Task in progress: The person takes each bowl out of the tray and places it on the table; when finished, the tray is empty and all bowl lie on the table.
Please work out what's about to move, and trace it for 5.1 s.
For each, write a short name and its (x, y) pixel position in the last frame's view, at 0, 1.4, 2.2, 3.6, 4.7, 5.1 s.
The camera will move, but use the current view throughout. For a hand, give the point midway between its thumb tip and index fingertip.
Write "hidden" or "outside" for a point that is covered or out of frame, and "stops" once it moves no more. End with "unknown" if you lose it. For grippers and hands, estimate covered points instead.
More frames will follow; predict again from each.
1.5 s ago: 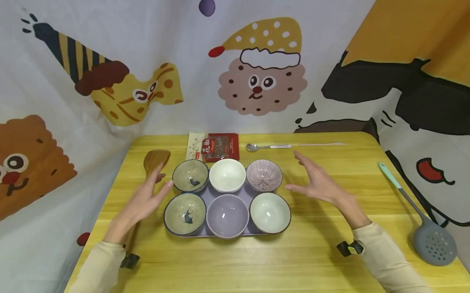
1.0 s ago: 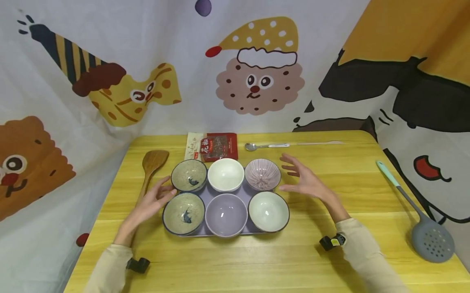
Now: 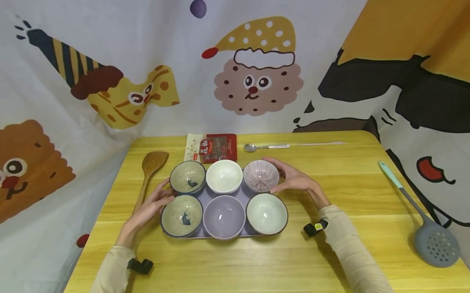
pink striped bowl: (261, 177) (305, 157) (349, 155) (366, 154) stops
left hand: (171, 187) (171, 188) (171, 188) (180, 187) stops
right hand: (268, 175) (313, 160) (357, 157) (374, 156) (353, 155) (321, 173)

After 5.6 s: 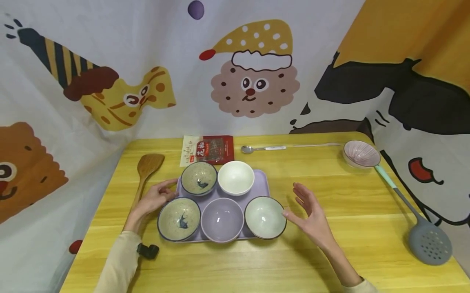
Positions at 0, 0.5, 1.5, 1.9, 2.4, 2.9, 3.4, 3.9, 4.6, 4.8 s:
white bowl with dark rim: (265, 217) (265, 217) (274, 206) (298, 191) (338, 181) (369, 182) (378, 188) stops
right hand: (292, 199) (270, 217) (277, 209) (303, 194) (343, 184) (375, 184) (386, 190) (385, 190) (375, 165) (359, 157)

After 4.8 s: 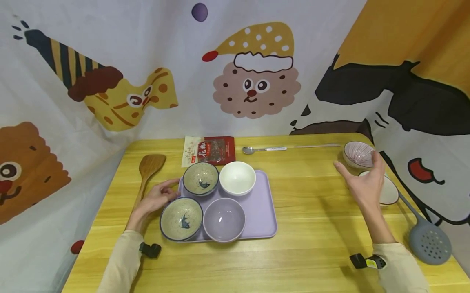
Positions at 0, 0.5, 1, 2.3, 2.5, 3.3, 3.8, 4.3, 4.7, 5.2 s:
plain white bowl: (238, 178) (238, 178) (238, 178) (239, 177) (245, 173) (287, 156) (313, 152) (322, 151) stops
right hand: (360, 157) (316, 149) (281, 160) (243, 177) (249, 174) (292, 158) (316, 154) (325, 153) stops

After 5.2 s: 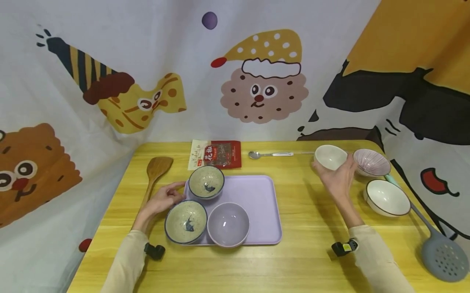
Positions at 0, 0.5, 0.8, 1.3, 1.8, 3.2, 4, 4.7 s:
purple bowl: (228, 225) (228, 225) (228, 225) (228, 225) (228, 224) (246, 216) (293, 203) (331, 196)
right hand: (334, 157) (307, 163) (283, 175) (247, 209) (236, 224) (251, 219) (299, 207) (338, 201)

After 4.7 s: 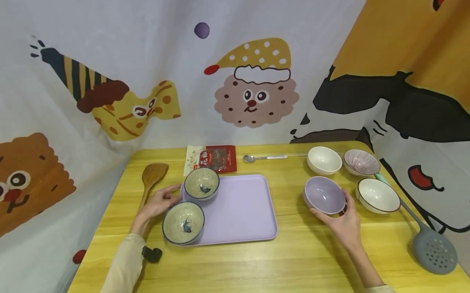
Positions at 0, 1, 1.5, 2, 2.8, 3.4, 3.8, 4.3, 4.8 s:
purple bowl: (325, 195) (337, 193) stops
beige bowl with blue fish: (201, 184) (201, 184) (201, 184) (201, 184) (201, 184) (201, 184) (201, 184) (201, 183) (219, 177)
right hand: (331, 200) (343, 196) (345, 196) (320, 182) (248, 177) (213, 181) (207, 183) (206, 183) (224, 176)

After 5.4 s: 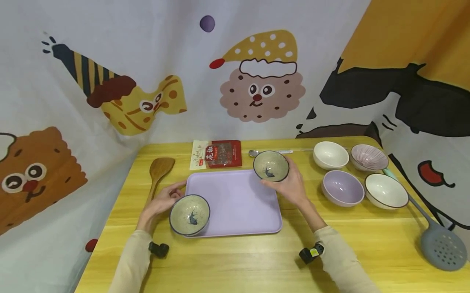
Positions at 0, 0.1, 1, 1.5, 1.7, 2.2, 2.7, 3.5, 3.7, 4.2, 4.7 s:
beige bowl with blue fish: (271, 167) (278, 165) (293, 162) stops
beige bowl with blue fish: (189, 216) (189, 216) (189, 216) (189, 216) (189, 216) (189, 216) (189, 216) (189, 213) (191, 209) (214, 189) (240, 180)
right hand: (275, 168) (281, 167) (299, 163) (296, 157) (284, 157) (235, 171) (202, 195) (192, 215) (194, 210) (217, 189) (243, 180)

